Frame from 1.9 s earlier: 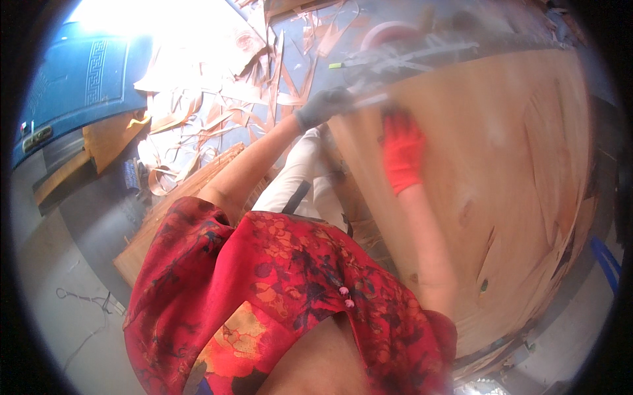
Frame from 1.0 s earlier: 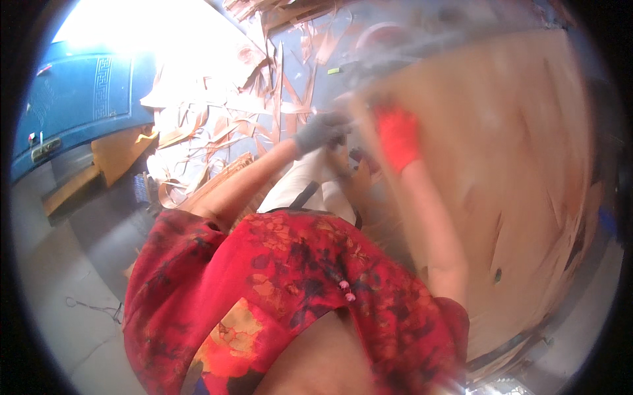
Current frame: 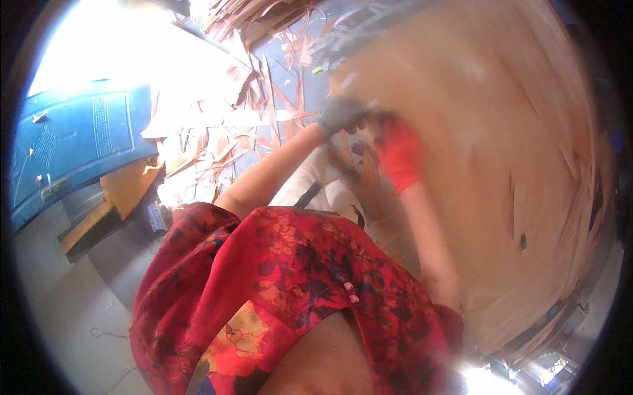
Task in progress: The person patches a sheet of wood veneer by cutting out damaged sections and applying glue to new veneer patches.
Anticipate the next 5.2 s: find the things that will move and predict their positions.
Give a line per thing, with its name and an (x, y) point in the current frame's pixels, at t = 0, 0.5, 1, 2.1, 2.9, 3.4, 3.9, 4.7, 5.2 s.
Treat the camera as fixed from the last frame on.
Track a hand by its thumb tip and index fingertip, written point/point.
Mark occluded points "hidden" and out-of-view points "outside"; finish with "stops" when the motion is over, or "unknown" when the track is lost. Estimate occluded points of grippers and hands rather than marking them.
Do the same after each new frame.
green and yellow utility knife: (523, 243) (523, 243) (523, 243) (523, 243) (527, 232) (520, 239) (523, 244) (527, 252) (529, 265)
long white tape strip: (369, 107) (338, 135) (365, 145) (475, 187) (513, 238) (504, 231) (492, 234) (498, 253) (497, 281)
left hand: (370, 110)/(367, 114) (348, 119)/(345, 122) (375, 126)/(368, 132) (510, 171)/(503, 177) (508, 240)/(501, 241) (507, 240)/(499, 242) (526, 224)/(521, 222) (526, 245)/(521, 243) (526, 267)/(523, 266)
right hand: (377, 143)/(383, 113) (374, 135)/(365, 113) (444, 146)/(451, 128) (498, 178)/(508, 163) (529, 241)/(539, 233) (496, 238)/(504, 227) (520, 244)/(530, 236) (531, 242)/(536, 233) (524, 277)/(533, 271)

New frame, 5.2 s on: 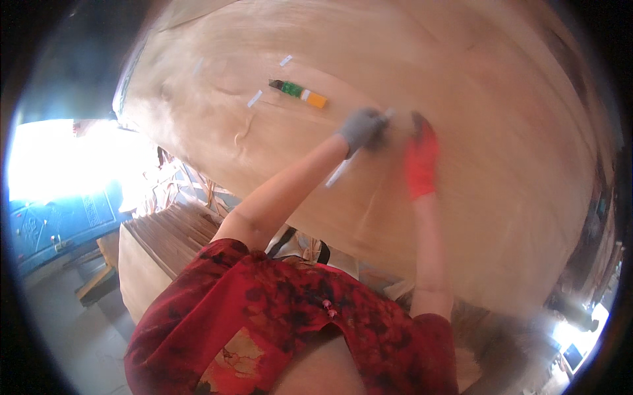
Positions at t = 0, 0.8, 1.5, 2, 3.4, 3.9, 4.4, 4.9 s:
long white tape strip: (340, 171) (359, 134) (301, 141) (384, 118) (532, 301) (539, 295) (529, 277) (542, 275)
left hand: (388, 117)/(387, 124) (348, 142)/(348, 147) (309, 143)/(304, 153) (402, 128)/(399, 142) (525, 287)/(519, 286) (532, 284)/(526, 286) (522, 271)/(516, 273) (535, 268)/(529, 270)
right hand: (411, 137)/(415, 116) (388, 145)/(382, 124) (337, 147)/(331, 128) (407, 149)/(404, 130) (527, 316)/(531, 309) (563, 278)/(566, 275) (565, 224)/(571, 219) (564, 233)/(575, 230)

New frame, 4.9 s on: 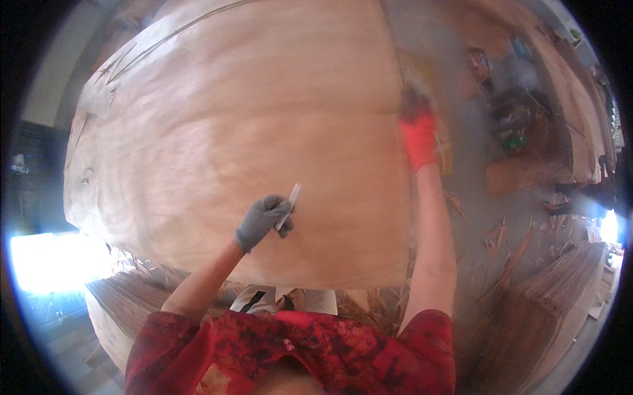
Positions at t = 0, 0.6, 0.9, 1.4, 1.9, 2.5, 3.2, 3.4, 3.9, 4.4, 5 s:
long white tape strip: (289, 205) (387, 104) (400, 97) (398, 95) (398, 95) (404, 116) (394, 128) (394, 129) (383, 120) (387, 120) (392, 120)
left hand: (287, 202)/(289, 212) (386, 106)/(383, 113) (385, 104)/(385, 102) (376, 101)/(381, 90) (378, 98)/(380, 90) (376, 122)/(382, 112) (374, 120)/(375, 120) (374, 119)/(374, 118) (367, 102)/(363, 92) (384, 147)/(388, 121) (229, 180)/(223, 158)
right hand: (400, 117)/(417, 93) (395, 116)/(411, 89) (402, 124)/(424, 105) (405, 116)/(426, 101) (396, 97)/(419, 86) (403, 135)/(426, 108) (394, 143)/(413, 112) (395, 143)/(406, 116) (392, 143)/(391, 131) (397, 148)/(397, 132) (406, 147)/(406, 134)

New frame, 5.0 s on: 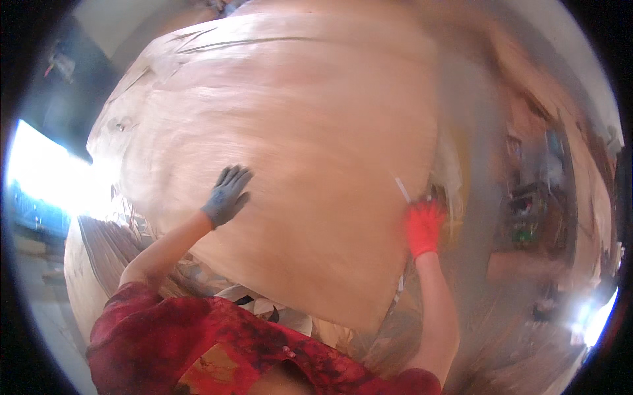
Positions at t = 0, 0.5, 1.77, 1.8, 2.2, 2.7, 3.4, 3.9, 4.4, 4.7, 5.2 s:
green and yellow utility knife: (121, 126) (121, 126) (128, 128) (131, 125) (130, 119) (98, 123) (96, 116) stops
large wood veneer sheet: (267, 158) (267, 158) (267, 158) (267, 158) (267, 158) (267, 158) (267, 158) (267, 158) (106, 90) (99, 86) (98, 83)
left hand: (247, 194)/(249, 173) (153, 242)/(151, 232) (96, 232)/(98, 232) (95, 230)/(98, 230) (82, 204)/(85, 203) (81, 178)/(83, 177) (89, 143)/(92, 142) (97, 110)/(100, 107) (117, 84)/(123, 82) (125, 71)/(130, 75) (120, 66)/(125, 73)
right hand: (410, 217)/(414, 206) (315, 241)/(325, 220) (134, 126)/(134, 120) (137, 124)/(137, 119) (134, 123)/(137, 118) (102, 124)/(105, 121) (99, 120)/(102, 116) (106, 104)/(109, 102) (111, 100)/(113, 103) (100, 91)/(104, 91) (110, 76)/(114, 73)

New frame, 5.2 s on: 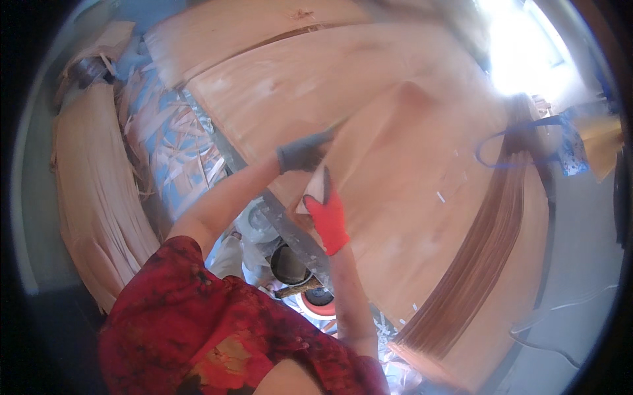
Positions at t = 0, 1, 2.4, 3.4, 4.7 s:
large wood veneer sheet: (415, 188) (397, 218) stops
long thin wooden stick: (339, 125) (342, 120) (349, 251) (340, 270) (316, 250)
narrow wood veneer piece: (287, 99) (246, 72) (391, 130) (365, 130) (276, 118)
left hand: (328, 135)/(334, 149) (253, 119)/(254, 97) (440, 236)/(442, 220) (329, 119)/(334, 93) (285, 227)/(286, 232)
right hand: (307, 196)/(326, 170) (304, 166)/(325, 159) (336, 260)/(332, 257) (334, 275)/(330, 271) (297, 264)/(298, 259)

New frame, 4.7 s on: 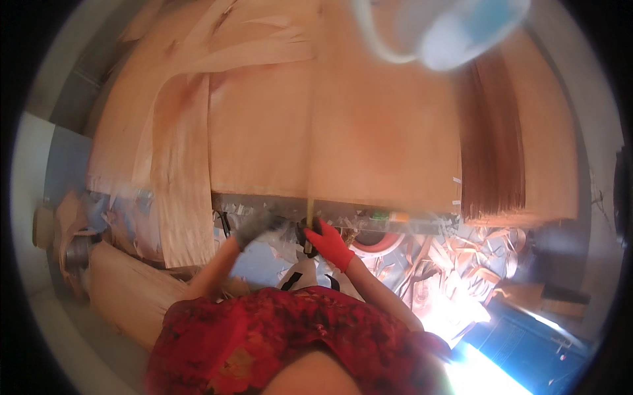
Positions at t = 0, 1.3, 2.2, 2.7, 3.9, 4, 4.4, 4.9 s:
large wood veneer sheet: (381, 128) (382, 99) (450, 83) (502, 95) (526, 118) (526, 123) (521, 129) (520, 135)
long thin wooden stick: (311, 207) (344, 232) (553, 217) (592, 225) (594, 230) (593, 230) hidden hidden
left hand: (274, 212)/(281, 214) (344, 231)/(345, 233) (495, 232)/(488, 228) (481, 193)/(488, 191) (519, 183)/(518, 178) (519, 188)/(518, 183) (514, 199)/(509, 194) (521, 207)/(518, 204)
right hand: (308, 232)/(309, 226) (340, 172)/(361, 161) (562, 181)/(563, 170) (595, 194)/(594, 185) (594, 205)/(596, 197) (593, 206)/(594, 198) (585, 210)/(587, 202) (581, 213)/(582, 204)

